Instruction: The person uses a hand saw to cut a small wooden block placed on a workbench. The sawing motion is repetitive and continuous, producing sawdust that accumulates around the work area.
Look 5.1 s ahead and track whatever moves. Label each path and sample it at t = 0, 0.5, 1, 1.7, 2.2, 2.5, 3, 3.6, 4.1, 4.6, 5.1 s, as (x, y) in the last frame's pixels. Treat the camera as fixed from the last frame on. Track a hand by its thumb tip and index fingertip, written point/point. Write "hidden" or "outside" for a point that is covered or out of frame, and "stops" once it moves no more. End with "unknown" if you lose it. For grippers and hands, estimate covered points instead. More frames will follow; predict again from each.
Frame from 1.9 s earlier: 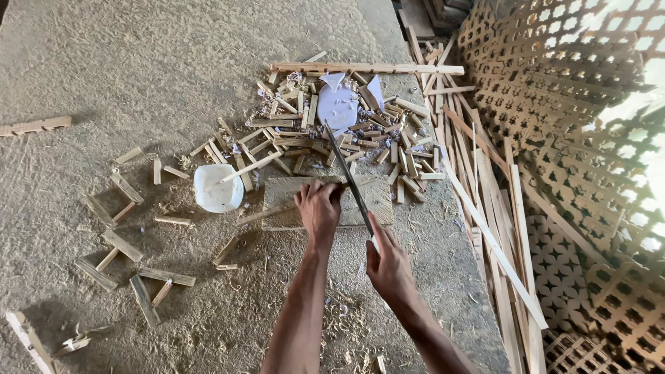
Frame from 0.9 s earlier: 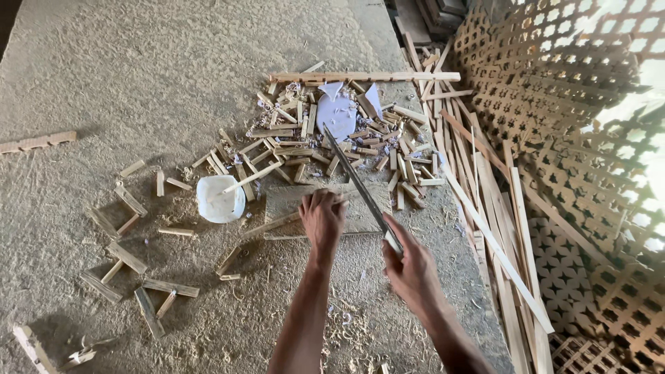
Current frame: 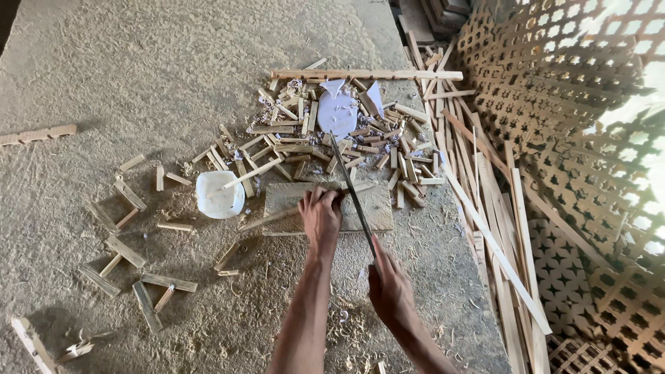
hand saw with white handle: (359, 212) (360, 212) (382, 254) (396, 213) (358, 205) (352, 202) (364, 221) (375, 198) (359, 207) (362, 218) (374, 246)
left hand: (343, 197)/(335, 195) (342, 199)/(335, 194) (346, 194)/(336, 188) (345, 202)/(341, 203) (345, 195)/(337, 189) (342, 195)/(336, 190) (345, 198)/(338, 194) (341, 199)/(337, 200) (343, 195)/(334, 190) (344, 194)/(337, 190) (331, 192)/(328, 188)
right hand: (372, 266)/(376, 237) (378, 266)/(379, 237) (400, 314)/(401, 281) (420, 269)/(437, 229) (371, 258)/(378, 233) (363, 254)/(369, 225) (377, 277)/(381, 248) (394, 260)/(401, 229) (372, 257)/(379, 231) (377, 271)/(379, 243) (388, 301)/(391, 272)

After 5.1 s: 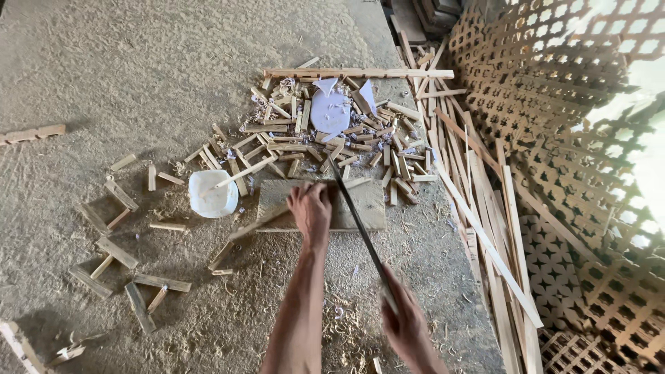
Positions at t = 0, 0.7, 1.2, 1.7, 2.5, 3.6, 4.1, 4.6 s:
hand saw with white handle: (368, 243) (434, 253) (417, 239) (388, 224) (393, 231) (336, 201) (341, 207) (337, 204)
thin wooden strip: (299, 207) (279, 205) (286, 216) (292, 210) (297, 201) stops
left hand: (325, 190)/(323, 186) (345, 208)/(327, 178) (359, 224)/(327, 178) (326, 202)/(313, 181) (318, 195)/(320, 190) stops
right hand: (383, 298)/(385, 268) (439, 315)/(455, 286) (426, 298)/(440, 268) (403, 279)/(410, 253) (403, 275)/(408, 260) (346, 248)/(346, 218) (350, 250)/(348, 220) (344, 249)/(343, 220)

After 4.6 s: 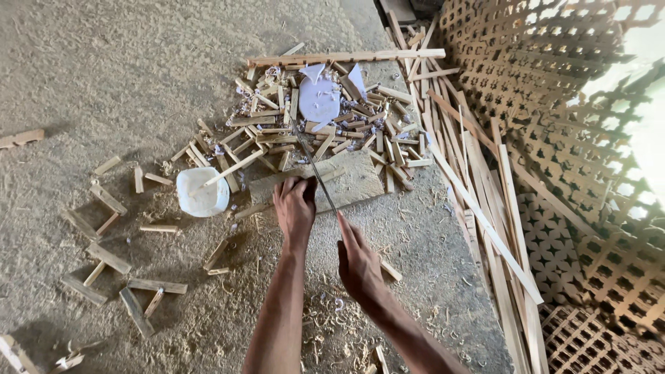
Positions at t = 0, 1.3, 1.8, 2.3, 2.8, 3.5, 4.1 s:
hand saw with white handle: (327, 195) (330, 203) (331, 209) (319, 185) (332, 203) (336, 216) (328, 209)
right hand: (338, 242)/(335, 212) (351, 250)/(344, 223) (358, 263)/(344, 233) (346, 239)/(328, 200) (351, 259)/(344, 225) (360, 279)/(356, 245) (351, 263)/(345, 230)

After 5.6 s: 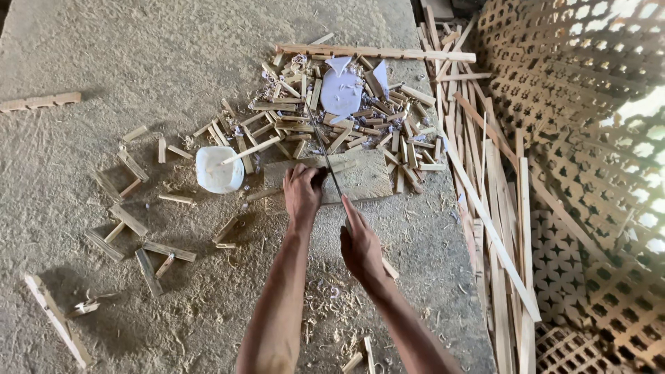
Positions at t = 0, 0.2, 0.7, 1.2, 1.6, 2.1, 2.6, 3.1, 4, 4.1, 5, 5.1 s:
hand saw with white handle: (334, 178) (337, 193) (344, 218) (346, 214) (343, 212) (338, 198) (338, 200) (332, 189) (333, 195) (336, 200) (343, 217) (339, 206)
right hand: (345, 230)/(342, 193) (349, 243)/(347, 210) (354, 273)/(358, 246) (358, 272)/(361, 246) (356, 274)/(360, 247) (348, 247)/(350, 218) (348, 257)/(350, 225) (340, 230)/(341, 203) (339, 244)/(345, 214) (345, 258)/(346, 225) (352, 274)/(354, 242) (349, 257)/(351, 223)

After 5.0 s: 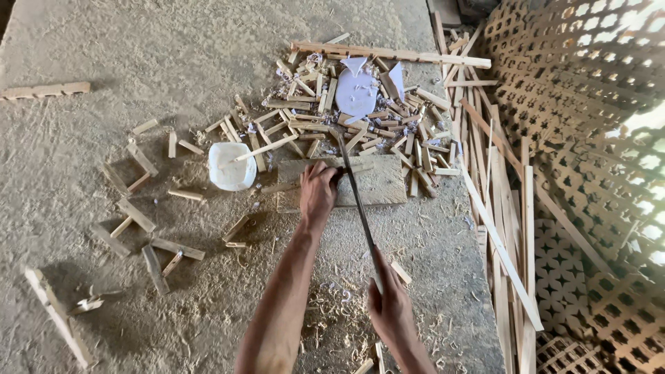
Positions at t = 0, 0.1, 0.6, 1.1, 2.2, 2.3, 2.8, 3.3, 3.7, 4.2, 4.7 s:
hand saw with white handle: (365, 221) (361, 210) (354, 195) (371, 223) (372, 206) (367, 202) (361, 204) (354, 196) (353, 200) (353, 189) (359, 203)
right hand: (373, 280)/(376, 247) (369, 263)/(373, 228) (360, 249)/(364, 217) (381, 284)/(402, 246) (382, 257)/(381, 251) (378, 254)/(379, 245) (366, 250)/(369, 238) (362, 247)/(370, 219) (361, 249)/(366, 220) (363, 240)/(362, 211) (372, 259)/(372, 230)

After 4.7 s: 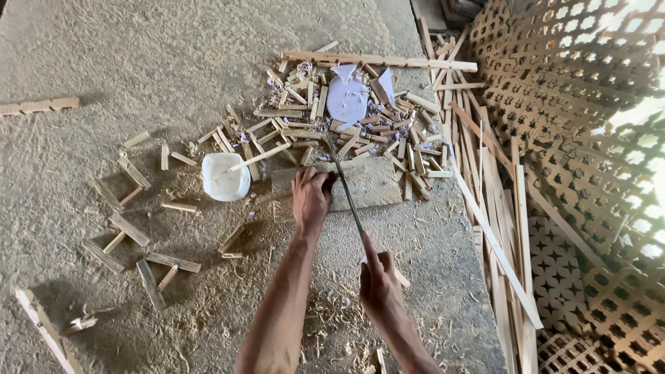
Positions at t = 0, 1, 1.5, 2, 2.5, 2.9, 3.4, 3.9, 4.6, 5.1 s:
hand saw with white handle: (352, 208) (344, 181) (356, 210) (349, 188) (357, 210) (343, 179) (355, 212) (345, 180) (359, 209) (342, 174)
right hand: (368, 263)/(367, 234) (355, 232)/(351, 197) (371, 270)/(367, 238) (357, 241)/(355, 206) (372, 265)/(372, 237) (356, 225)/(356, 194) (368, 268)/(367, 238) (350, 227)/(352, 193) (377, 264)/(378, 234) (349, 221)/(350, 188)

